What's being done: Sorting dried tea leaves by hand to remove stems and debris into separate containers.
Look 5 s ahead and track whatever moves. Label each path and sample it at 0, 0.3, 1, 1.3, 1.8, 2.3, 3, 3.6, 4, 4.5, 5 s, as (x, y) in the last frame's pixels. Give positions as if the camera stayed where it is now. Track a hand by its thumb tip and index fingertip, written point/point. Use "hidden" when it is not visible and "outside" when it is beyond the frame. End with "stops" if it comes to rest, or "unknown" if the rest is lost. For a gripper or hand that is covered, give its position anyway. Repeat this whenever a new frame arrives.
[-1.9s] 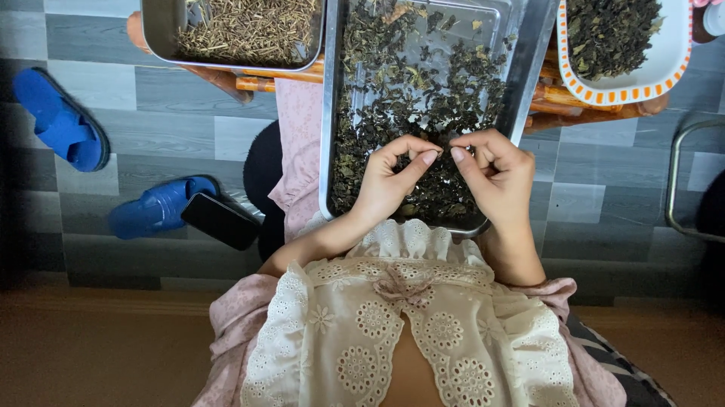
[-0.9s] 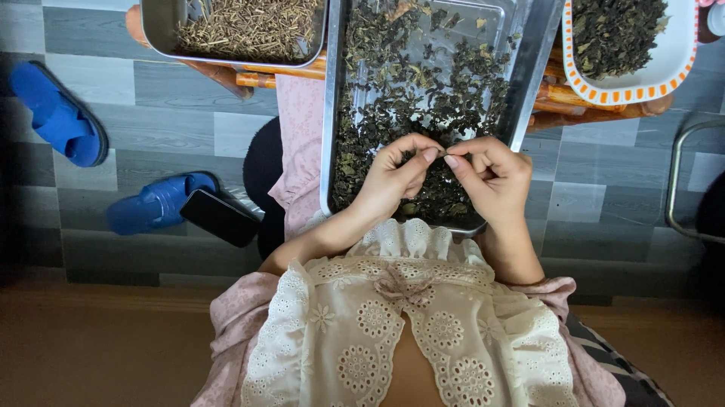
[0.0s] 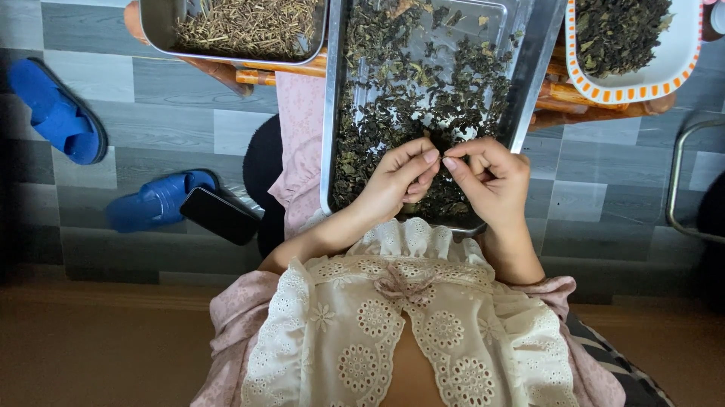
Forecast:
left hand: (433, 153)/(439, 166) (431, 153)/(435, 166) (417, 143)/(424, 151) (404, 132)/(431, 131) (383, 121)/(431, 102) (388, 131)/(437, 111) (392, 131)/(441, 110) (391, 130)/(441, 111) (392, 130)/(441, 111) (398, 132)/(443, 111) (393, 128)/(440, 109)
right hand: (446, 158)/(449, 152) (448, 160)/(453, 154) (672, 36)/(660, 18) (623, 50)/(608, 57) (433, 176)/(431, 160) (426, 159)/(418, 150) (437, 157)/(429, 149) (452, 142)/(446, 133) (426, 180)/(404, 180) (445, 158)/(426, 153) (449, 166)/(427, 162)

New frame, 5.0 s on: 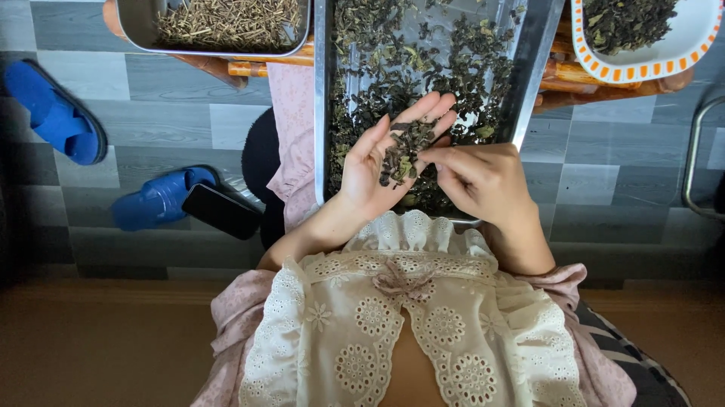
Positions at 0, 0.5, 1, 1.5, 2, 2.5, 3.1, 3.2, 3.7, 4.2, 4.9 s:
right hand: (446, 157)/(422, 154) (420, 180)/(389, 171) (430, 180)/(399, 179) (417, 180)/(387, 174) (399, 191)/(389, 185) (423, 167)/(414, 162) (438, 157)/(433, 155) (451, 154)/(442, 156) (494, 142)/(488, 155) (481, 127)/(469, 143) (418, 173)/(400, 153)

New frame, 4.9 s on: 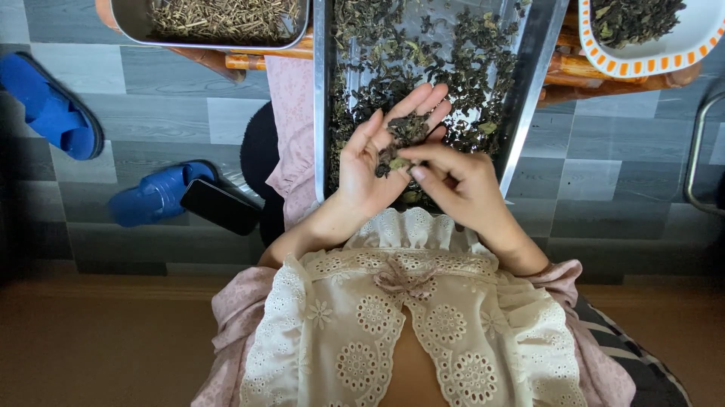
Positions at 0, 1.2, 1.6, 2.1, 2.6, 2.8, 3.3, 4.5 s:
handful of dried tea leaves: (403, 140) (402, 141) (402, 142) (402, 142) (403, 140) (404, 141) (406, 146) (408, 154)
left hand: (377, 111)/(428, 85) (377, 114)/(427, 87) (376, 116)/(427, 87) (374, 113)/(428, 86) (376, 113)/(430, 87) (376, 112)/(431, 86) (380, 115)/(436, 92) (388, 117)/(441, 101)
right hand: (419, 170)/(400, 149) (411, 179)/(398, 157) (426, 174)/(398, 156) (425, 171)/(398, 154) (425, 172)/(398, 150) (429, 167)/(402, 149) (415, 174)/(399, 166) (486, 147)/(476, 143)

